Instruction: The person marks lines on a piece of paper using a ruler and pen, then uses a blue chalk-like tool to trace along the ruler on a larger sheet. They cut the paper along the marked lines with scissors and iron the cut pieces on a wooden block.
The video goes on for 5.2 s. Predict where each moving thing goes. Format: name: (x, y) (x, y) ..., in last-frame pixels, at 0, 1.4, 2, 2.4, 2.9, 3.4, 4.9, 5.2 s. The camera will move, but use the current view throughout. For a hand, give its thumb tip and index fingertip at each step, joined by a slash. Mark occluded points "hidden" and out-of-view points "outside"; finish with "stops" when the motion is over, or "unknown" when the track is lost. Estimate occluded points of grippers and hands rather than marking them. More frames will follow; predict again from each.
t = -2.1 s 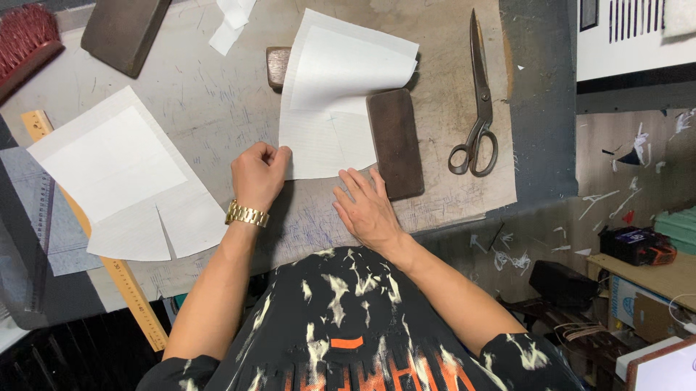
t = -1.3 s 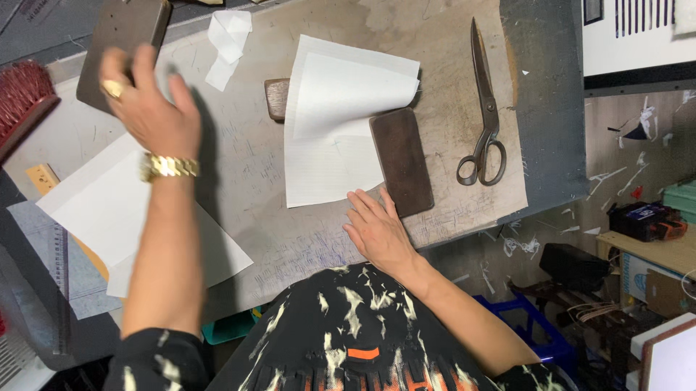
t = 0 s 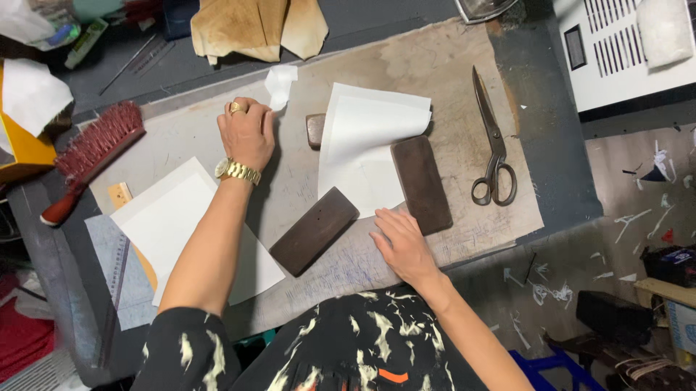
steam iron with teal hose: (484, 8) hidden hidden hidden hidden hidden hidden outside
short white tape strip: (278, 84) (366, 188) (365, 188) (365, 185) (369, 188) (370, 189) (363, 184) (363, 184)
left hand: (272, 116)/(270, 119) (359, 179)/(355, 175) (359, 179)/(354, 175) (346, 166)/(339, 164) (360, 190)/(361, 170) (361, 187)/(362, 169) (317, 204)/(314, 188) (252, 248)/(248, 238)

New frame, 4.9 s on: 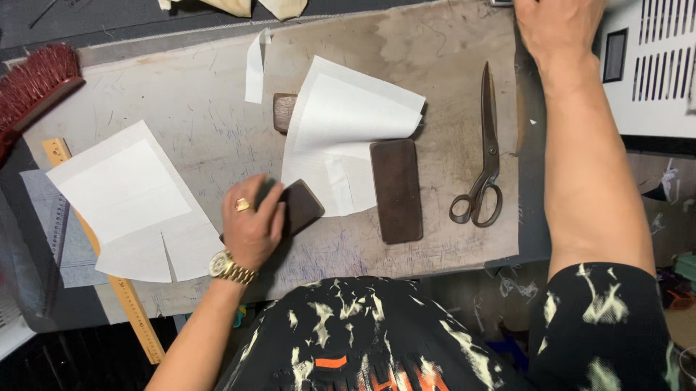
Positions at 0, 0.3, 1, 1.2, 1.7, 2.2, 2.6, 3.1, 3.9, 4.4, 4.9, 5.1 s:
dark wooden block with small hole: (281, 215) (269, 225) (269, 225) (269, 225) (269, 225) (269, 225) (269, 225) (263, 232) (270, 245) (270, 256) stops
steam iron with teal hose: hidden outside (442, 232) (375, 265) (358, 235) (347, 215) (349, 207) (345, 206) (358, 206) stops
white pattern piece with slit: (136, 204) (136, 204) (136, 204) (136, 204) (136, 204) (136, 204) (136, 204) (136, 204) (160, 202) (138, 217) (153, 212) (143, 191)
left hand: (279, 203)/(277, 185) (204, 236)/(200, 225) (195, 223)/(194, 214) (192, 235)/(191, 228) (194, 246)/(193, 239) (209, 245)/(210, 237) (225, 253)/(227, 247) (245, 264)/(241, 248) (141, 158)/(128, 132) (103, 163)/(99, 155) (185, 125)/(182, 103) (278, 135)/(275, 88)

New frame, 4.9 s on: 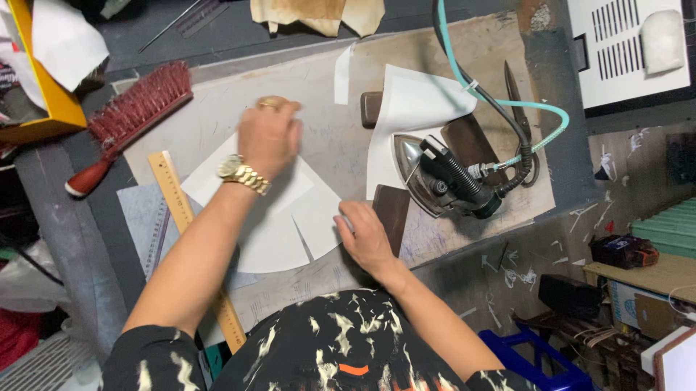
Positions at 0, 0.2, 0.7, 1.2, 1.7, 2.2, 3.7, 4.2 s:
dark wooden block with small hole: (388, 223) (388, 223) (388, 223) (388, 223) (376, 232) (370, 233) (332, 172) (332, 172)
thick rounded wooden block: (372, 109) (374, 108) (329, 126) (257, 129) (298, 107) stops
white pattern piece with slit: (272, 206) (263, 187) (277, 195) (270, 193) (259, 151) (267, 158) (246, 156) (244, 151)
left hand: (299, 124)/(302, 103) (367, 129)/(367, 89) (262, 152)/(231, 121) (235, 161)/(239, 160) (213, 117)/(208, 110) (220, 120)/(213, 98) (273, 215)/(267, 196) (276, 196)/(279, 180)
right hand: (336, 218)/(338, 205) (348, 217)/(350, 207) (339, 146)/(330, 123) (285, 141)/(262, 121) (353, 219)/(374, 195) (354, 246)/(369, 217) (291, 239)/(289, 227) (293, 238)/(292, 228)

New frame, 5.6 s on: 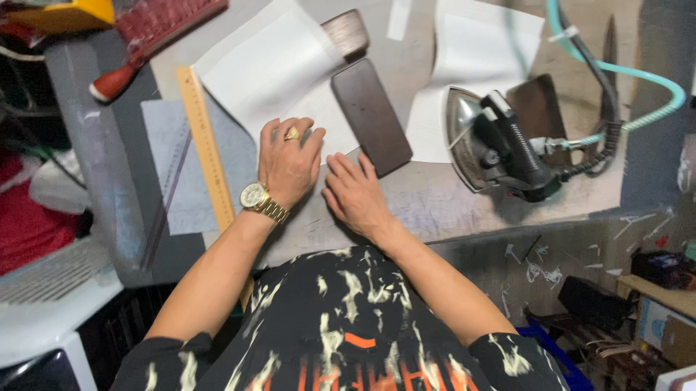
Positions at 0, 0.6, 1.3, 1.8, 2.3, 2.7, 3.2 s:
flat dark brown wooden block: (538, 117) (538, 117) (493, 1) (266, 195) (271, 200) (260, 193) (269, 206)
white pattern piece with slit: (283, 81) (276, 101) stops
left hand: (319, 144)/(323, 131) (519, 89)/(557, 64) (440, 28)/outside (273, 233)/(248, 204) (292, 216)/(255, 182) (289, 199)/(254, 172) (346, 80)/(349, 75)
right hand: (321, 189)/(324, 175) (324, 195)/(317, 185) (322, 206)/(328, 182) (318, 201)/(325, 181) stops

